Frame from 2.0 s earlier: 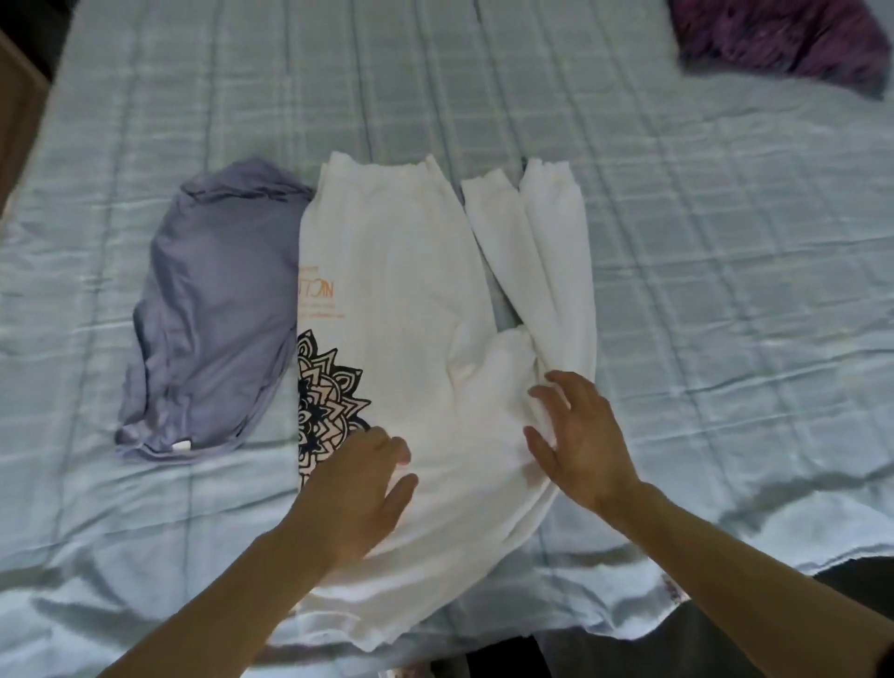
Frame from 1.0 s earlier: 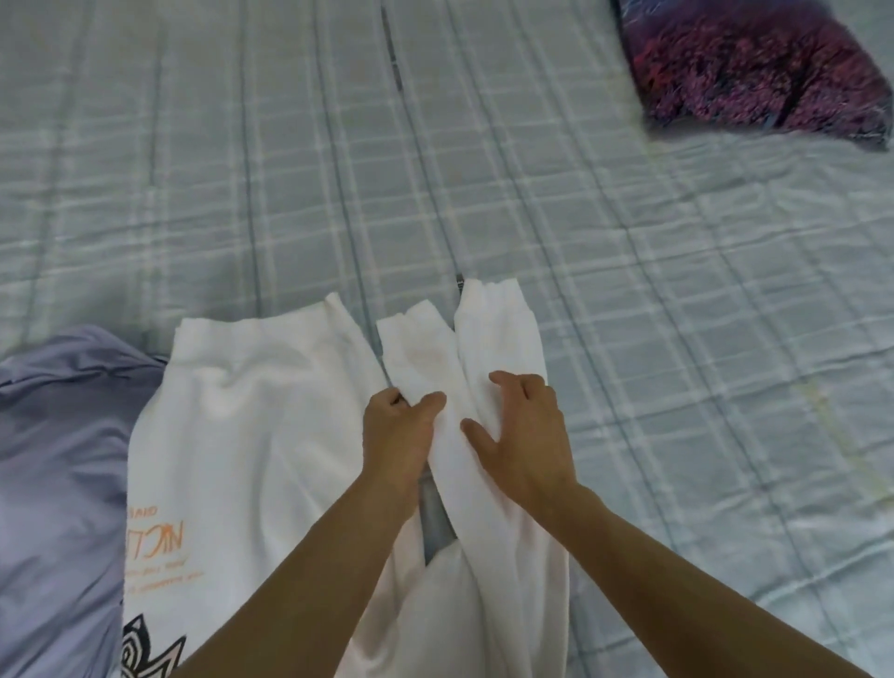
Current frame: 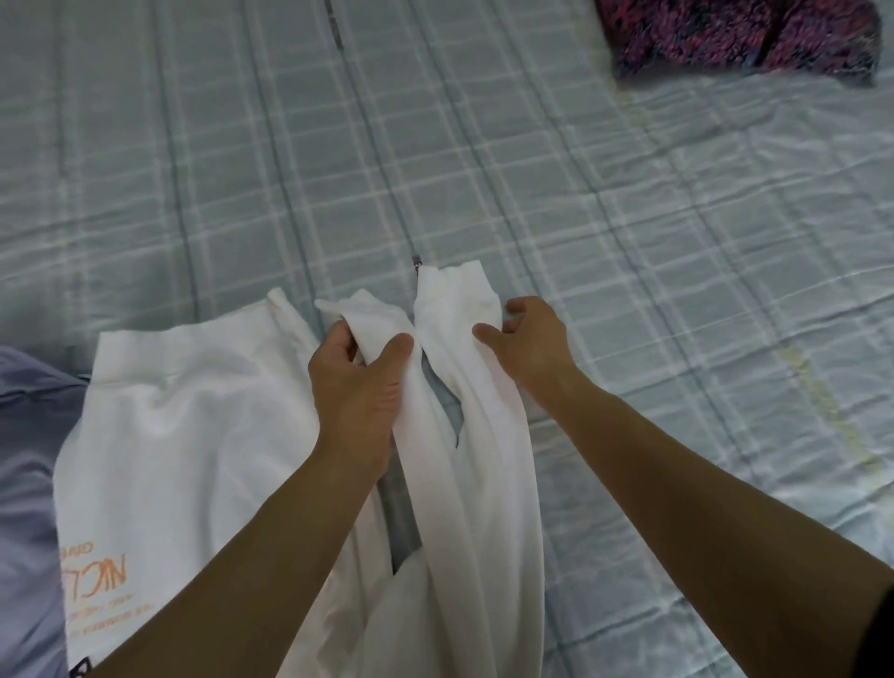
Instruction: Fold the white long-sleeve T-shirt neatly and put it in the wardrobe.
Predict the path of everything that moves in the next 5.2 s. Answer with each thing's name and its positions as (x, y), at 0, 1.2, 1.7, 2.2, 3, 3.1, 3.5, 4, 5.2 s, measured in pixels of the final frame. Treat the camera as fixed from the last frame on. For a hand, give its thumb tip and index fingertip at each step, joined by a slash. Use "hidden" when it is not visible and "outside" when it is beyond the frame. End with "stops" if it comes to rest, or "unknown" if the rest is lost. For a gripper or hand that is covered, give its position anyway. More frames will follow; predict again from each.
white long-sleeve T-shirt: (258, 538) (328, 533) (327, 508) (331, 502) (333, 548) (321, 553) (216, 616) (241, 581) outside
left hand: (405, 335)/(391, 317) (566, 396)/(567, 353) (580, 388)/(576, 347) (615, 384)/(610, 324) (632, 260)/(628, 244) (585, 237)/(585, 224) (164, 307)/(161, 234) (238, 526)/(234, 461) outside
right hand: (478, 325)/(505, 310) (600, 330)/(606, 341) (614, 319)/(634, 316) (663, 298)/(666, 306) (614, 267)/(596, 260) (582, 253)/(549, 237) (175, 339)/(133, 251) (249, 562)/(261, 482) outside

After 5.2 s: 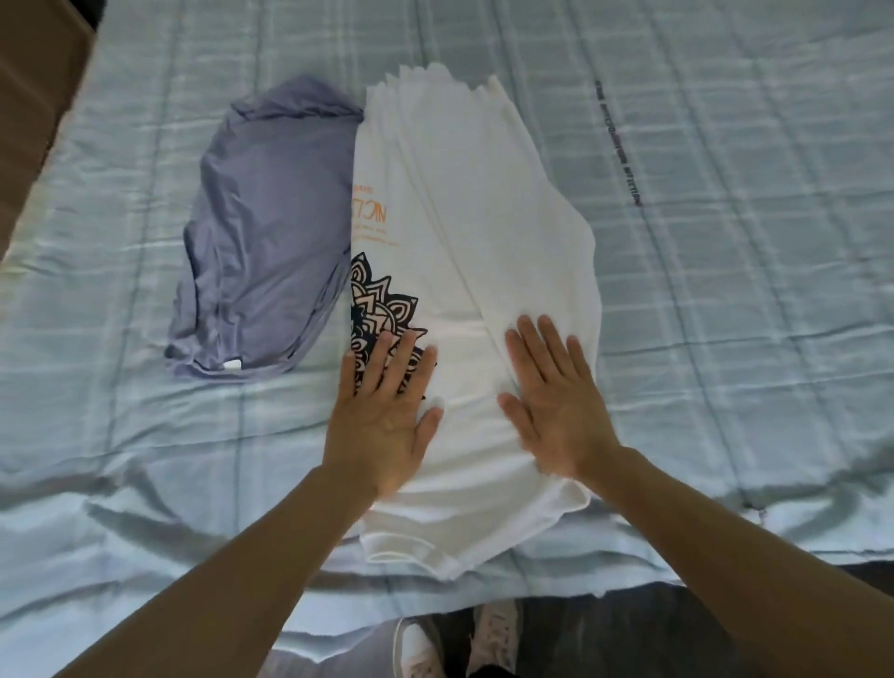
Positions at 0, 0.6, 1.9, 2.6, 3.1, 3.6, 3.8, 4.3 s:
white long-sleeve T-shirt: (468, 315) (471, 328) (449, 190) (463, 141) (458, 154) (462, 157) (458, 165) (466, 155)
left hand: (435, 403)/(426, 346) (391, 574)/(417, 516) (354, 133)/(349, 119) (372, 31)/(361, 14) (441, 160)/(439, 128) (438, 231)/(431, 194) (404, 283)/(424, 227) (393, 228)/(425, 204)
right hand: (506, 390)/(518, 332) (529, 515)/(526, 434) (533, 147)/(533, 132) (520, 55)/(526, 45) (472, 153)/(479, 115) (482, 237)/(485, 194) (518, 261)/(509, 195) (551, 230)/(520, 186)

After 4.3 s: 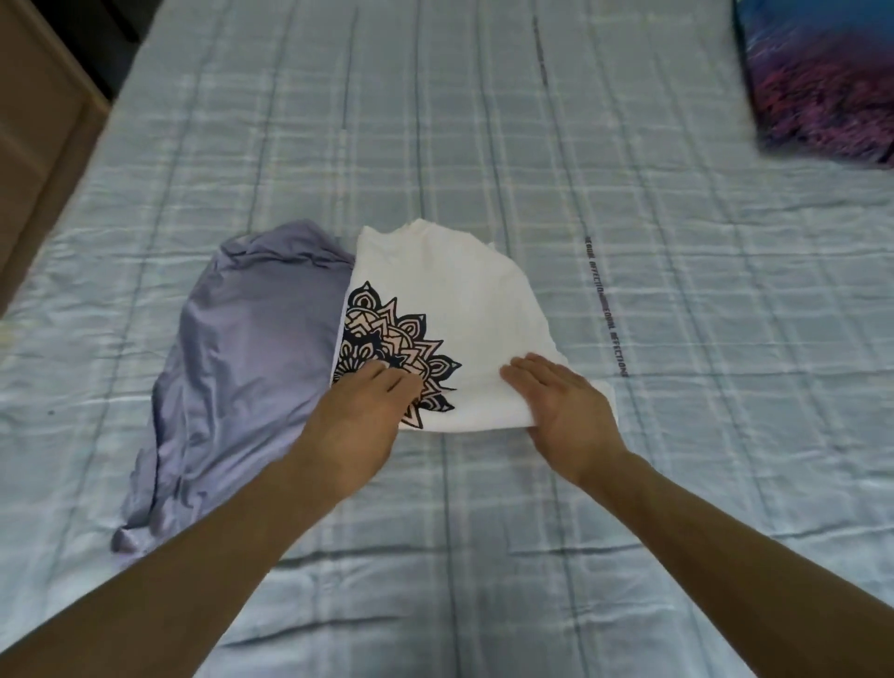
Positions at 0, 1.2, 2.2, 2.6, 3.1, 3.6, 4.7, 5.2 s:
white long-sleeve T-shirt: (454, 343) (477, 416) (480, 414) (477, 415) (492, 442) hidden hidden hidden
left hand: (373, 423)/(409, 398) (391, 376)/(398, 347) (462, 441)/(463, 407) (432, 475)/(467, 399) (393, 495)/(443, 438) unknown
right hand: (537, 418)/(508, 369) (547, 365)/(519, 326) (496, 439)/(502, 384) (520, 467)/(505, 387) (560, 466)/(531, 410) unknown

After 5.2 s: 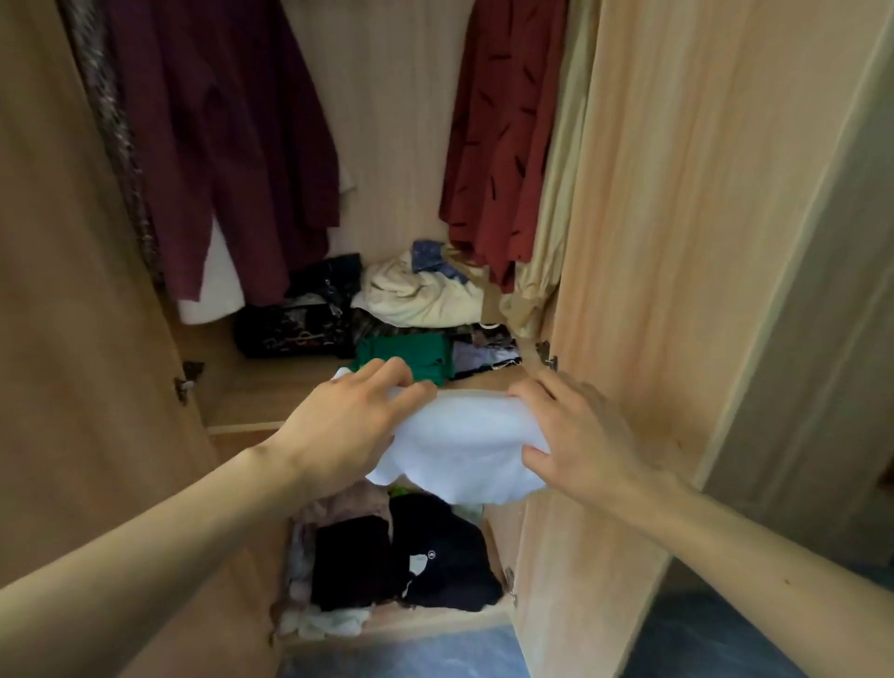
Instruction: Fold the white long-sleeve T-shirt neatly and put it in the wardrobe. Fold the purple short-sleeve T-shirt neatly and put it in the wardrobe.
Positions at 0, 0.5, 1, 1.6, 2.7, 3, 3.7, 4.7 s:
white long-sleeve T-shirt: (458, 443) (345, 396) (294, 384) (288, 404) (290, 376) stops
left hand: (374, 432)/(421, 393) (274, 391)/(303, 355) (232, 392)/(256, 357) (248, 425)/(261, 411) (273, 399)/(280, 373) (276, 400)/(278, 376) (332, 411)/(333, 395) (492, 586)/(495, 551)
right hand: (533, 458)/(518, 407) (389, 379)/(372, 349) (323, 363)/(311, 341) (315, 426)/(305, 400) (304, 389)/(297, 366) (303, 395)/(301, 367) (353, 403)/(360, 381) (582, 677)/(609, 627)

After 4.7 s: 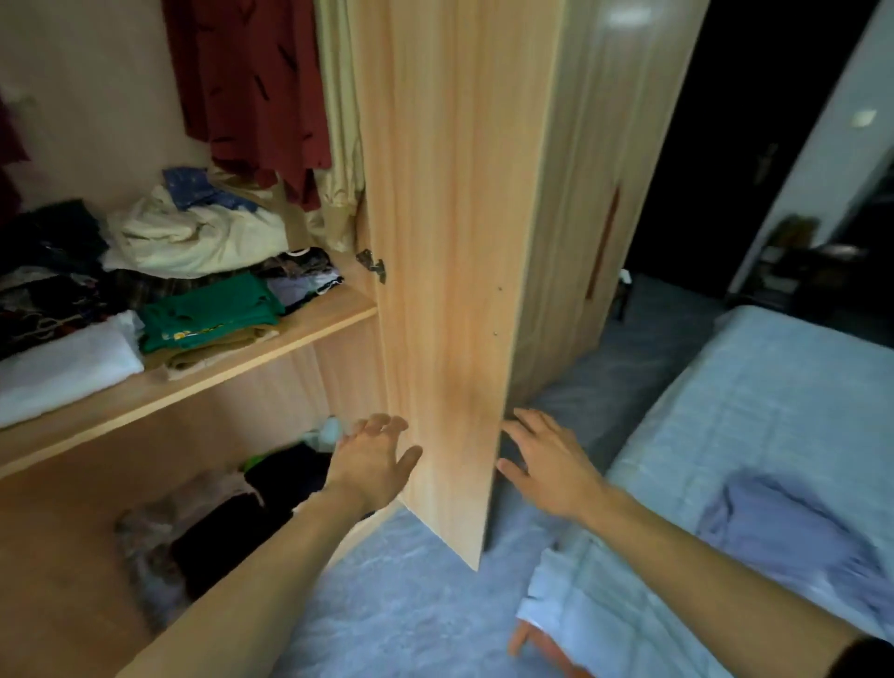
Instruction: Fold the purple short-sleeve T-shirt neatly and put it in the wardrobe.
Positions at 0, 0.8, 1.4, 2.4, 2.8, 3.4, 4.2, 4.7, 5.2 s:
purple short-sleeve T-shirt: (796, 545) (796, 545) (796, 545) (796, 545) (781, 533) outside outside outside outside
left hand: (416, 443)/(405, 423) (866, 591)/(837, 552) outside (729, 609)/(738, 594) (762, 568)/(761, 570) outside outside outside outside
right hand: (499, 459)/(502, 422) outside outside (806, 641)/(794, 604) (803, 616)/(801, 603) outside outside outside outside

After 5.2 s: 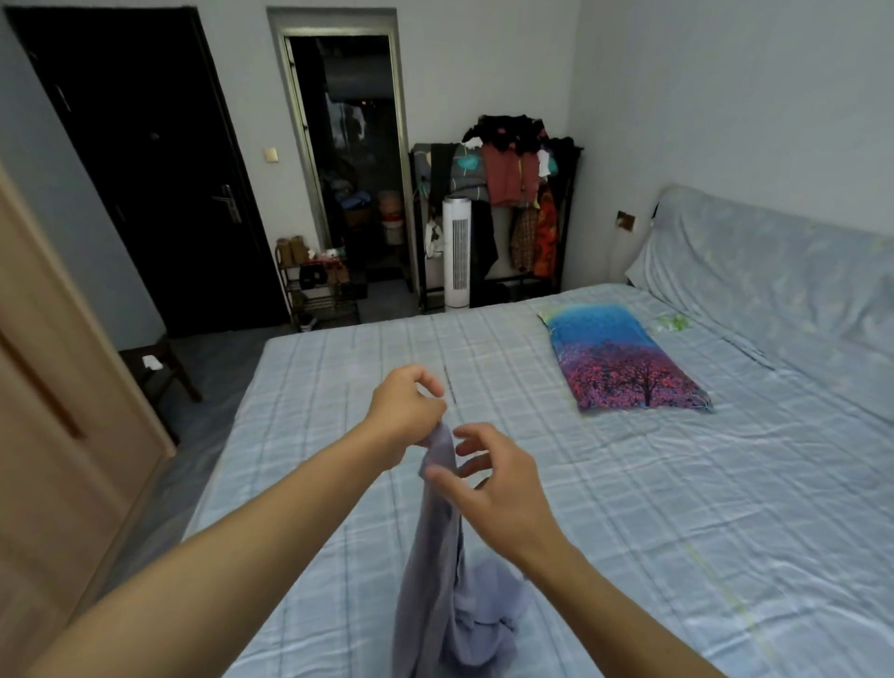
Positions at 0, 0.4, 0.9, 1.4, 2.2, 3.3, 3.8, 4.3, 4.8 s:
purple short-sleeve T-shirt: (450, 573) (462, 537) (475, 550) (483, 548) (484, 517) (440, 506) (399, 516) (381, 527) (374, 531)
left hand: (435, 404)/(439, 395) (426, 401)/(431, 382) (465, 423)/(477, 408) (468, 385)/(469, 397) (447, 390)/(448, 370) (372, 305)/(381, 312) (303, 316)/(312, 320) (284, 332)/(291, 338) (207, 364)/(212, 367)
right hand: (425, 471)/(447, 437) (465, 421)/(456, 426) (464, 409)/(463, 428) (467, 445)/(476, 437) (476, 377)/(476, 397) (464, 538)/(460, 529) (478, 544)/(481, 550) (524, 523)/(509, 521) (515, 508)/(511, 472)

